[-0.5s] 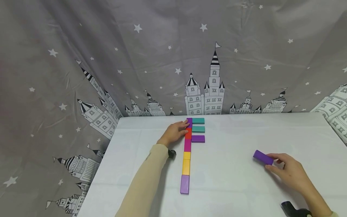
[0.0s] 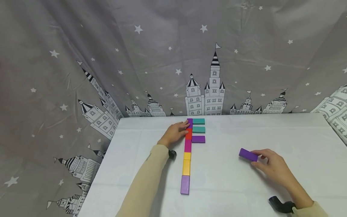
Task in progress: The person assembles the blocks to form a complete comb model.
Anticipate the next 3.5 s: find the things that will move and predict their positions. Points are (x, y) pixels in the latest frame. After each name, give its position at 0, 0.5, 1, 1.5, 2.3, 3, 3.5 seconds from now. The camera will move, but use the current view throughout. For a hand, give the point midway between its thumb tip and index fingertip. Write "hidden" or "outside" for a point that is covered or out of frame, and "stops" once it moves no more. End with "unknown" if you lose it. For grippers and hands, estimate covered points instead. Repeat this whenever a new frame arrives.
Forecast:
purple rectangular block: (249, 155) (234, 155) (221, 152) (212, 151) (203, 150) (200, 150) (199, 150)
right hand: (243, 158) (229, 157) (217, 154) (208, 152) (199, 150) (195, 150) (194, 150)

